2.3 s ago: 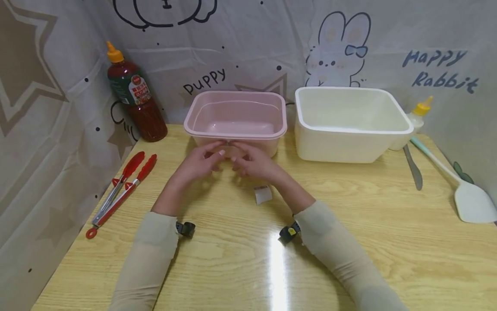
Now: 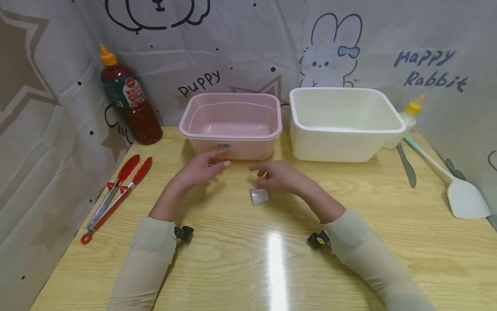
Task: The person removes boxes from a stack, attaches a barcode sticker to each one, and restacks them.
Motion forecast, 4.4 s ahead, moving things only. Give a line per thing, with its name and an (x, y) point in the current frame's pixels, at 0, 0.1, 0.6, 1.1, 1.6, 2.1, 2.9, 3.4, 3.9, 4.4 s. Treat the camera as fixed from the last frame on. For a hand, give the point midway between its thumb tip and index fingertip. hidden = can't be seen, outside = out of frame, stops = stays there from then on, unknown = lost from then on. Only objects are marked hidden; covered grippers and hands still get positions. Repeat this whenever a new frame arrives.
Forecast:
white sticker backing paper: (259, 196) (259, 196) (256, 194) (268, 182) (283, 160) (285, 159) (286, 160) (284, 163) (286, 168) (289, 169)
left hand: (230, 158) (233, 159) (245, 169) (252, 171) (273, 166) (280, 160) (280, 160) (280, 159) (282, 164) (283, 168)
right hand: (252, 176) (254, 180) (256, 190) (264, 182) (279, 161) (283, 158) (286, 153) (285, 156) (285, 160) (292, 155)

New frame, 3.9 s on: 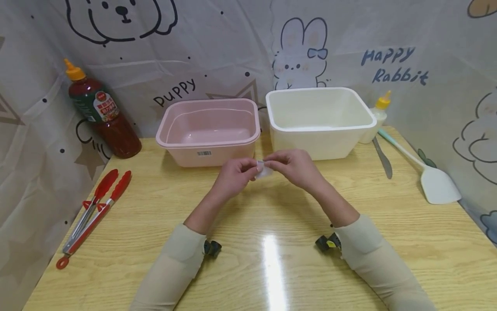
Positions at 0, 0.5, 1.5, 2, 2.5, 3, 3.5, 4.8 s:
barcode sticker: (262, 163) (267, 158) (273, 151) (281, 155) (296, 142) (307, 143) (316, 149) (316, 150)
white sticker backing paper: (263, 171) (266, 171) (257, 192) stops
left hand: (261, 167) (263, 170) (252, 192) (251, 186) (278, 151) (299, 147) (309, 152) (312, 154)
right hand: (263, 162) (270, 157) (277, 151) (282, 149) (297, 138) (310, 142) (318, 149) (320, 152)

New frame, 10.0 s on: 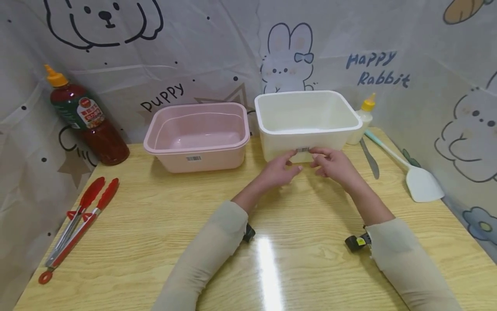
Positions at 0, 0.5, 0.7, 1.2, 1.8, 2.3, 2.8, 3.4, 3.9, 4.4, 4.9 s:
left hand: (298, 158) (300, 155) (300, 157) (298, 154) (298, 155) (300, 155) (300, 159) (295, 158) (299, 156) (297, 157) (270, 156)
right hand: (309, 153) (309, 150) (306, 154) (308, 151) (307, 153) (305, 154) (304, 156) (307, 156) (304, 152) (302, 157) (296, 149)

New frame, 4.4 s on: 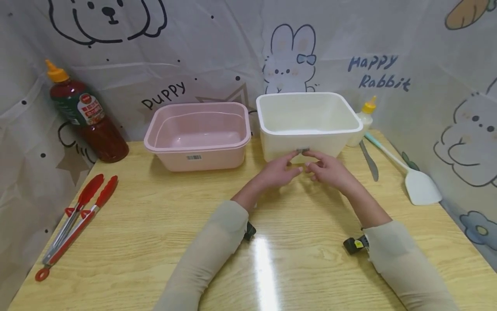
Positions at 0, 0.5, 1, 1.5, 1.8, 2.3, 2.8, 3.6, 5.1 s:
white plastic bin: (308, 127) (308, 127) (308, 127) (308, 127) (308, 127) (308, 127) (306, 128) (306, 128) (309, 92)
barcode sticker: (303, 151) (303, 151) (303, 151) (303, 151) (303, 151) (303, 151) (303, 151) (303, 151) (303, 117)
left hand: (298, 158) (271, 156) (181, 124) (143, 121) (143, 120) (156, 126) (159, 129) stops
right hand: (302, 158) (297, 150) (331, 116) (350, 100) unknown

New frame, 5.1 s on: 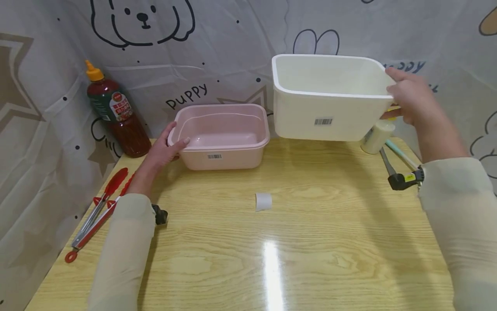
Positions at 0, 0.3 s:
white plastic bin: (330, 98) (313, 89)
barcode sticker: (323, 122) (305, 112)
right hand: (379, 83) (359, 76)

